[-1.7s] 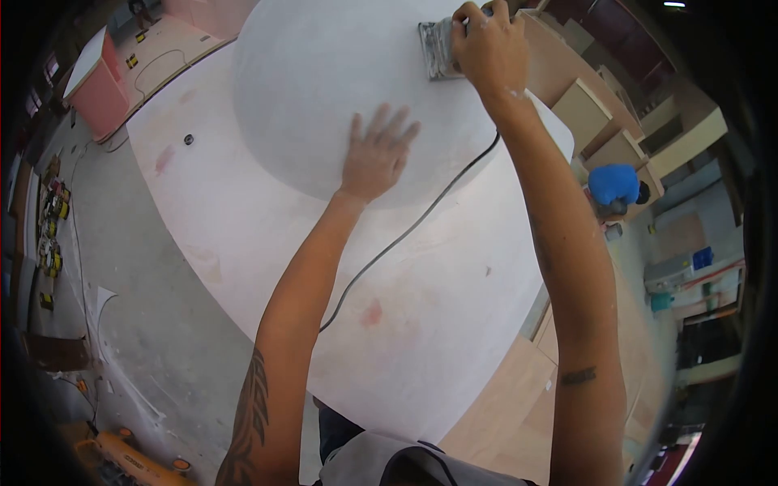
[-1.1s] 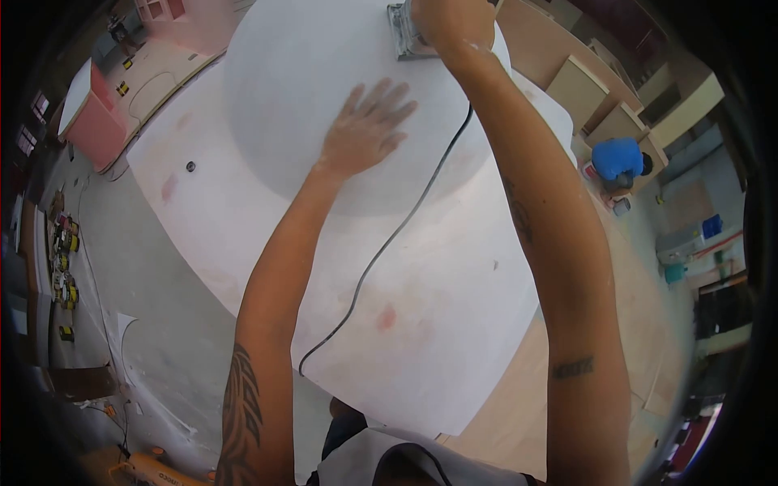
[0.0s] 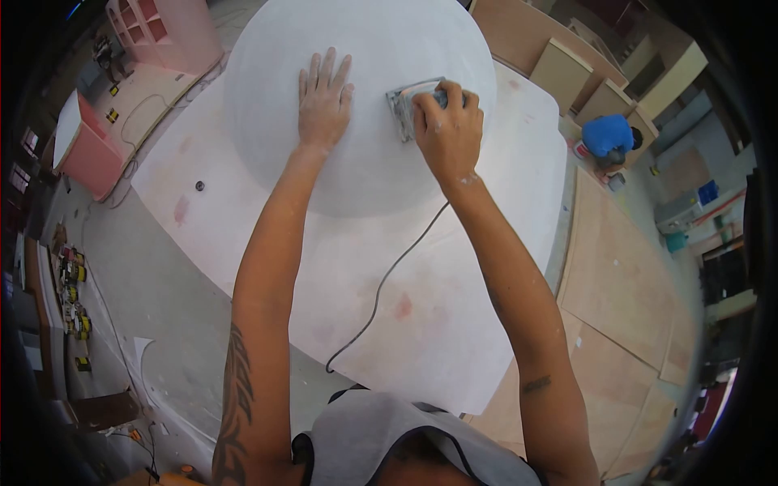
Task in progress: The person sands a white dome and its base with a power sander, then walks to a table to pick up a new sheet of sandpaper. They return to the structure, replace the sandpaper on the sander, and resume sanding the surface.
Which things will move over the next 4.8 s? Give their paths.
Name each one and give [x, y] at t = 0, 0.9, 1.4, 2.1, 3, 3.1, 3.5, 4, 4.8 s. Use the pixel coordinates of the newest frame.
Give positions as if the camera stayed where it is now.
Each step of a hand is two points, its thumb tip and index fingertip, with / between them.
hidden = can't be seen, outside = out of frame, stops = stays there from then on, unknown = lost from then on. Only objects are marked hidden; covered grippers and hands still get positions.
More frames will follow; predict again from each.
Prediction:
gray corded power sander: [418, 107] [407, 108] [405, 113] [399, 116] [401, 70] [393, 53] [394, 19] [393, 64] [422, 153]
left hand: [350, 84]/[348, 54] [348, 85]/[349, 58] [348, 84]/[350, 60] [344, 83]/[347, 60] [351, 92]/[355, 65] [353, 94]/[355, 65] [401, 153]/[419, 128] [362, 191]/[388, 180] [364, 98]/[369, 68]
right hand: [421, 108]/[417, 100] [412, 119]/[406, 110] [414, 130]/[406, 122] [408, 138]/[399, 132] [408, 58]/[406, 52] [400, 31]/[400, 26] outside [406, 42]/[407, 38] [422, 171]/[419, 167]

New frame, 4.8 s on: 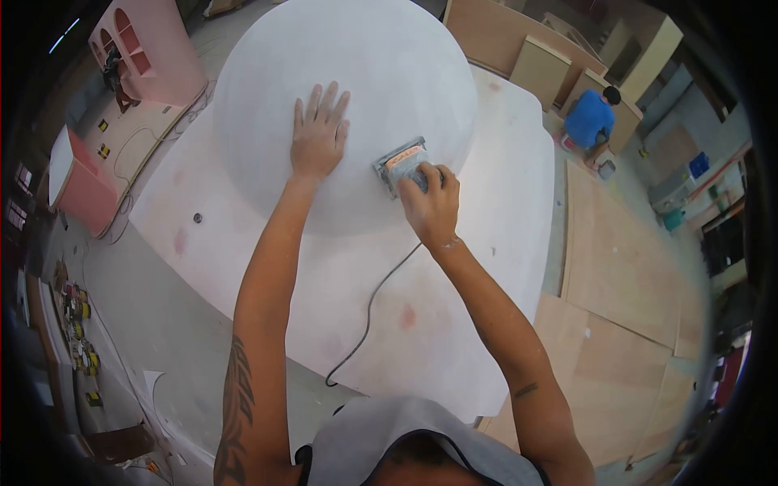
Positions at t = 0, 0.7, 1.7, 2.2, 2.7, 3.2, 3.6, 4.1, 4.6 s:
gray corded power sander: [405, 168] [390, 50] [398, 119] [411, 162] [404, 169] [403, 76] [401, 27] [356, 72] [391, 78]
left hand: [345, 119]/[347, 90] [396, 171]/[407, 151] [331, 163]/[338, 135] [332, 108]/[330, 77] [331, 113]/[328, 85] [338, 121]/[329, 91] [370, 176]/[381, 151] [341, 166]/[330, 142] [320, 87]/[310, 58]
right hand: [407, 185]/[403, 181] [395, 24]/[394, 20] [404, 115]/[406, 110] [412, 168]/[413, 163] [402, 188]/[399, 184] [411, 57]/[413, 52] outside [362, 50]/[359, 40] [400, 61]/[402, 56]

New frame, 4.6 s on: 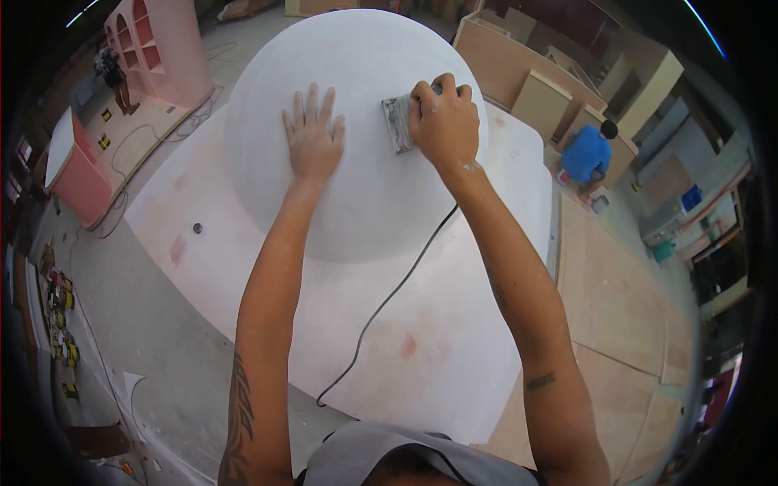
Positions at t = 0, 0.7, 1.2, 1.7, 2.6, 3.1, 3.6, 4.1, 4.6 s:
gray corded power sander: [407, 119] [397, 53] [372, 112] [410, 186] [419, 188] [412, 196] [424, 244] [431, 150] [405, 141]
left hand: [336, 119]/[329, 89] [381, 171]/[400, 164] [340, 223]/[357, 204] [363, 124]/[362, 93] [379, 149]/[393, 131] [365, 138]/[374, 118] [382, 161]/[403, 146] [380, 150]/[391, 123] [353, 135]/[356, 108]
right hand: [417, 102]/[419, 97] [393, 25]/[391, 15] [380, 94]/[377, 86] [413, 206]/[408, 200] [424, 209]/[418, 200] [411, 220]/[406, 210] [416, 267]/[417, 263] [441, 148]/[439, 141] [416, 139]/[411, 130]

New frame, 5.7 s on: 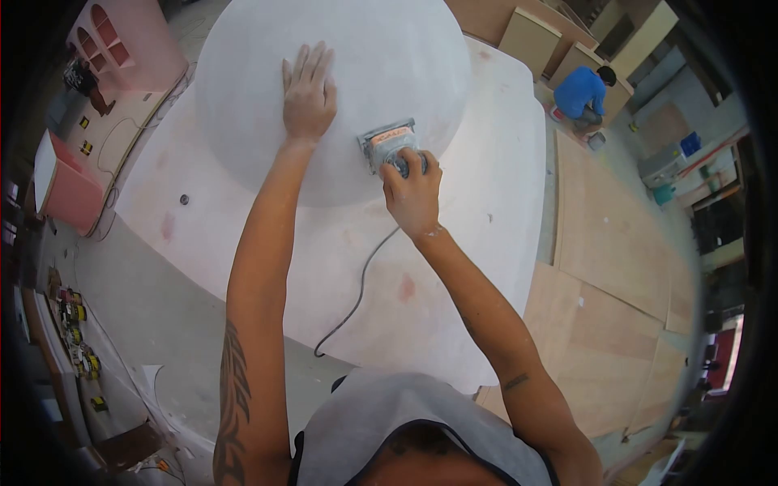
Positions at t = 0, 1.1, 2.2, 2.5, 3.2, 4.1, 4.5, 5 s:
gray corded power sander: [390, 147] [453, 270] [456, 260] stops
left hand: [330, 78]/[335, 52] [381, 339]/[383, 320] [409, 457]/[401, 451] [391, 453]/[386, 448] [327, 379]/[325, 378] outside/[407, 484] [381, 476]/[378, 468] outside
right hand: [393, 177]/[385, 168] [461, 265]/[460, 238] [454, 250]/[460, 235] [454, 254]/[461, 234] [514, 374]/[521, 366] outside outside outside

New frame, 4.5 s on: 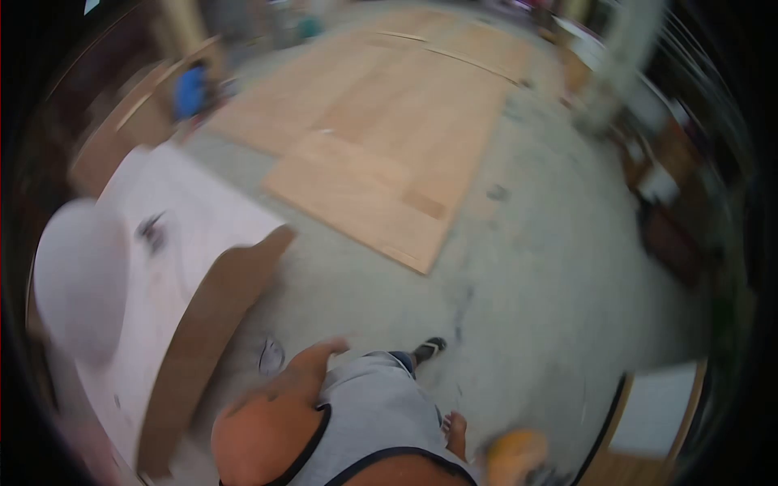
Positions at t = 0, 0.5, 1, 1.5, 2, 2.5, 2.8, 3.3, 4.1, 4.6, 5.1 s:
gray corded power sander: [152, 232] [152, 232] [152, 232] [152, 232] [152, 232] [152, 232] [152, 232] [152, 232] [152, 232] [145, 240] [161, 256]
left hand: [355, 351]/[350, 351] [499, 310]/[492, 311] [597, 317]/[586, 319] [631, 341]/[623, 339] [692, 321]/[688, 325] [585, 428]/[580, 429] [573, 426]/[568, 426] [514, 439]/[514, 434] [354, 379]/[356, 381] [215, 299]/[221, 298] [154, 292]/[162, 285]
right hand: [452, 411]/[450, 410] [483, 418]/[479, 415] [529, 408]/[521, 408] [640, 392]/[634, 393] [653, 382]/[649, 387] [654, 347]/[650, 347] [618, 348]/[611, 346] [553, 332]/[549, 333] [330, 283]/[318, 284] [145, 239]/[133, 224] [139, 244]/[136, 238]

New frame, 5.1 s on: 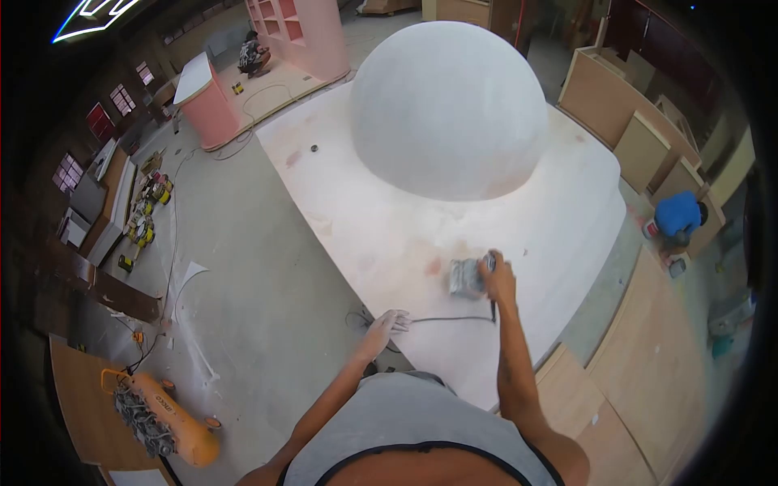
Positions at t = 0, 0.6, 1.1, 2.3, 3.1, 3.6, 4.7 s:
gray corded power sander: [472, 276] [417, 309] [426, 306] [417, 305] [418, 306] [427, 295] [437, 290]
left hand: [393, 312]/[407, 315] [409, 286]/[416, 285] [415, 290]/[422, 282] [422, 278]/[432, 276] [410, 320]/[408, 298] [418, 309]/[412, 285] [422, 297]/[413, 277]
right hand: [479, 264]/[492, 251] [447, 302]/[442, 292] [454, 307]/[446, 290] [451, 298]/[444, 289] [439, 328]/[443, 304] [434, 311]/[453, 292] [436, 302]/[451, 290]

